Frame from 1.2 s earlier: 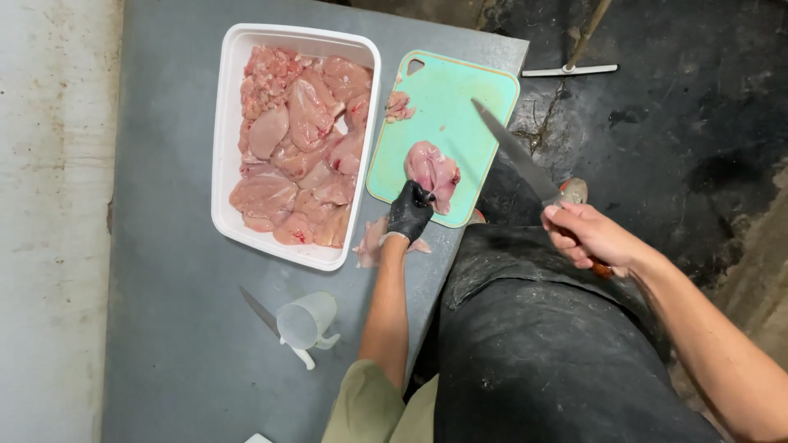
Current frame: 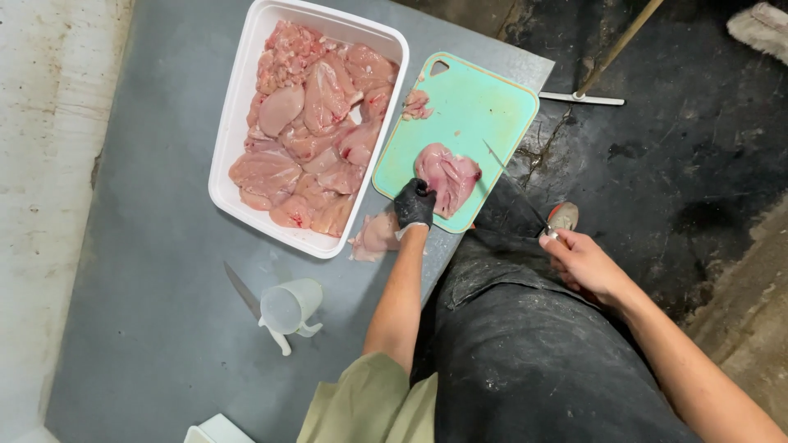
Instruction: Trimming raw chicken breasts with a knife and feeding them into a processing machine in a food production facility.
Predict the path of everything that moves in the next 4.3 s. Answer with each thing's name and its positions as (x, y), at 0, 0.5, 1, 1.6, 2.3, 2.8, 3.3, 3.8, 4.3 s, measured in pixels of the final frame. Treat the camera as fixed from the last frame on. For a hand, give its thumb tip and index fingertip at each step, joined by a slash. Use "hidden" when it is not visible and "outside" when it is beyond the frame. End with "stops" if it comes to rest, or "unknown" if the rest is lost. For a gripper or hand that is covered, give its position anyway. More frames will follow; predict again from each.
large knife with brown handle: (537, 214) (518, 217) (506, 228) (480, 223) (443, 224) (446, 240) (460, 246) (441, 229) (466, 250)
left hand: (435, 189)/(426, 185) (430, 185)/(422, 184) (426, 183)/(423, 192) (420, 186)/(416, 180) (440, 164)/(435, 135) (440, 165)/(436, 135) (432, 190)/(428, 189) (425, 193)/(422, 194) (413, 196)/(410, 200)
right hand: (538, 239)/(556, 254) (534, 238)/(555, 250) (521, 249)/(543, 254) (496, 243)/(487, 217) (465, 261)/(448, 227) (465, 281)/(452, 246) (480, 285)/(472, 248) (450, 254)/(444, 221) (488, 288)/(476, 254)

